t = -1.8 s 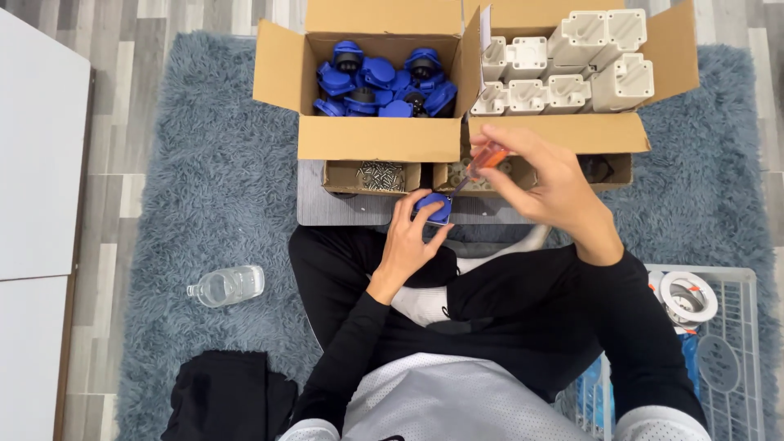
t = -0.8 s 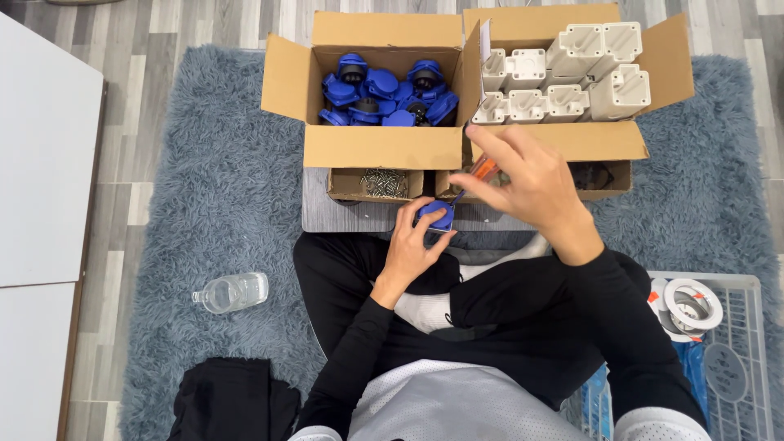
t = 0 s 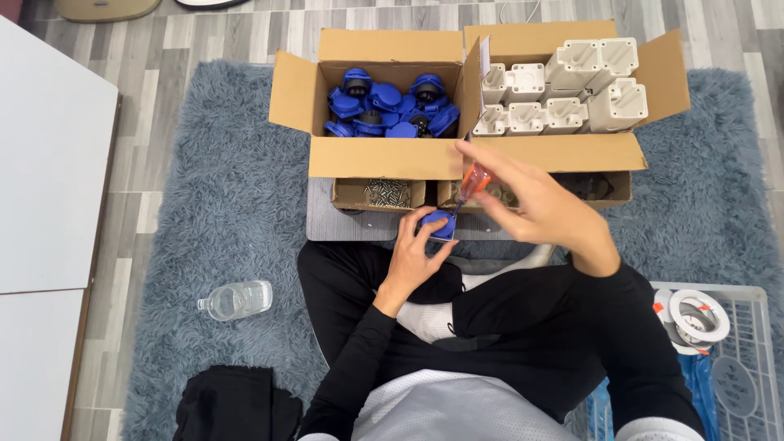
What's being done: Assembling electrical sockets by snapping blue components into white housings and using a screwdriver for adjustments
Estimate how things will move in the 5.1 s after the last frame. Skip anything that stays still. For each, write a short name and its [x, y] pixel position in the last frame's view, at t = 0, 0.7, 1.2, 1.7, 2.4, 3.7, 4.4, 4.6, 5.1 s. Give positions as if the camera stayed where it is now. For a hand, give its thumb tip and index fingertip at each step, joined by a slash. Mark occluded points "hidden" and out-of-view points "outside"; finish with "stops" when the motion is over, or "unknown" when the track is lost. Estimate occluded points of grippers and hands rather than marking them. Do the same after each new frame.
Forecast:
right hand: [483, 197]/[460, 146] [481, 199]/[455, 153] [454, 184]/[457, 144] [456, 184]/[456, 148] [456, 181]/[460, 147] [455, 184]/[458, 155] [452, 184]/[458, 154] [467, 199]/[454, 155] [455, 180]/[457, 148]

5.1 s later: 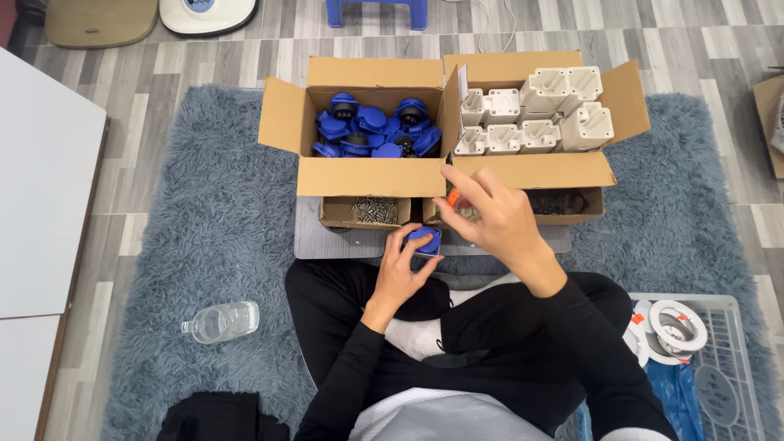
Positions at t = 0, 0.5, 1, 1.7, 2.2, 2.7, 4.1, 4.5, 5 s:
orange-handled screwdriver: [452, 201] [462, 202] [433, 206] [473, 201] [483, 205] [488, 205] [499, 222] [441, 245] [374, 232]
small metal screw: hidden hidden hidden hidden [389, 206] [391, 207] [408, 238] hidden hidden
left hand: [441, 256]/[432, 236] [441, 255]/[431, 236] [442, 255]/[433, 235] [395, 220]/[384, 199] [392, 212]/[389, 200] [390, 211]/[390, 206] [414, 246]/[414, 231] [436, 256]/[442, 231] [387, 235]/[352, 205]
right hand: [440, 197]/[440, 167] [460, 199]/[471, 159] [421, 213]/[434, 191] [487, 202]/[511, 185] [500, 203]/[525, 188] [505, 202]/[531, 187] [514, 219]/[544, 185] [425, 257]/[430, 218] [421, 254]/[425, 232]

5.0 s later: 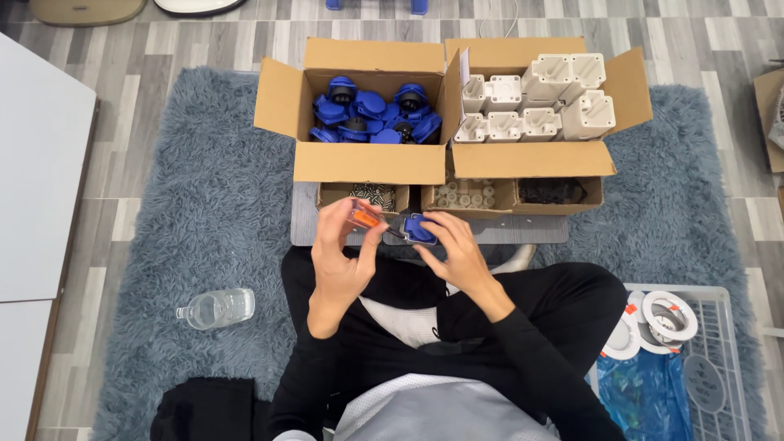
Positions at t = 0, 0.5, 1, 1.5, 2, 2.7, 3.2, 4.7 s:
orange-handled screwdriver: [370, 220] [371, 216] [376, 212] [399, 220] [414, 224] [415, 221] [418, 225] [421, 225]
left hand: [383, 224]/[348, 193] [387, 220]/[349, 191] [393, 216]/[354, 188] [423, 234]/[403, 198] [412, 220]/[427, 203] [423, 229]/[427, 202] [419, 227]/[432, 203] [423, 228]/[436, 205]

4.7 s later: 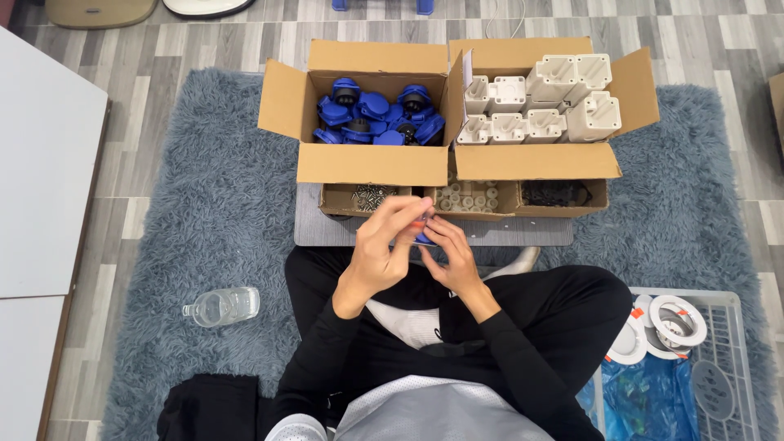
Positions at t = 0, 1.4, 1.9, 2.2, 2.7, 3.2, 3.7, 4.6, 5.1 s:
orange-handled screwdriver: [420, 222] [421, 222] [420, 226] [420, 226] [426, 224] [349, 213] [347, 206] [352, 204] [319, 221]
left hand: [423, 224]/[435, 202] [423, 225]/[435, 202] [429, 233]/[437, 204] [424, 228]/[437, 204] [438, 241]/[441, 202] [367, 213]/[363, 196] [358, 207]/[329, 189] [362, 207]/[335, 187] [325, 220]/[268, 218]

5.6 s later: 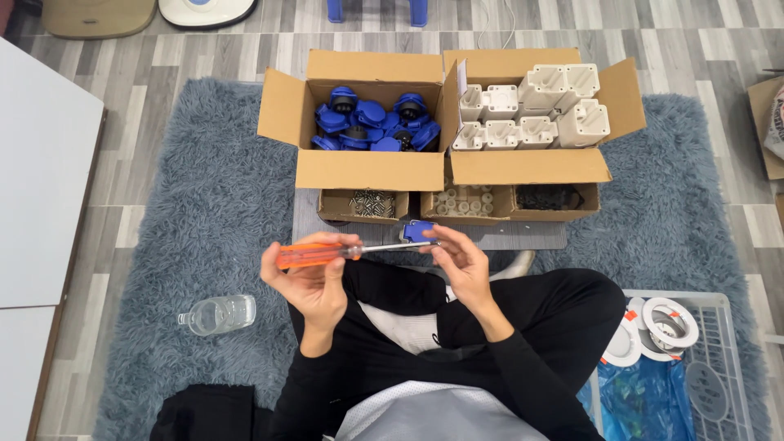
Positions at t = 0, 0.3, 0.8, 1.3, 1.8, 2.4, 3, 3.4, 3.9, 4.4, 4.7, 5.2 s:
orange-handled screwdriver: [343, 251] [350, 253] [349, 254] [340, 248] [340, 250] [346, 247] [373, 240] [397, 241] [407, 249] [411, 252] stops
small metal screw: [435, 243] [435, 246] [437, 250] [428, 255] [405, 258] [401, 257] hidden hidden hidden hidden hidden hidden
left hand: [344, 253]/[274, 238] [352, 256]/[284, 237] [352, 256]/[284, 237] [346, 249]/[279, 223] [350, 253]/[294, 223] [362, 251]/[309, 221] [389, 247]/[352, 213] [418, 254]/[402, 217] [423, 257]/[417, 229] [428, 262]/[422, 232] [423, 262]/[425, 234] [424, 260]/[428, 235]
right hand: [435, 250]/[433, 226] [436, 248]/[434, 237] [434, 252]/[441, 247] [410, 271]/[420, 234] [426, 252]/[414, 239] [414, 261]/[412, 235] [416, 261]/[412, 237] [414, 263]/[412, 240] [413, 262]/[411, 240] [414, 262]/[414, 244] stops

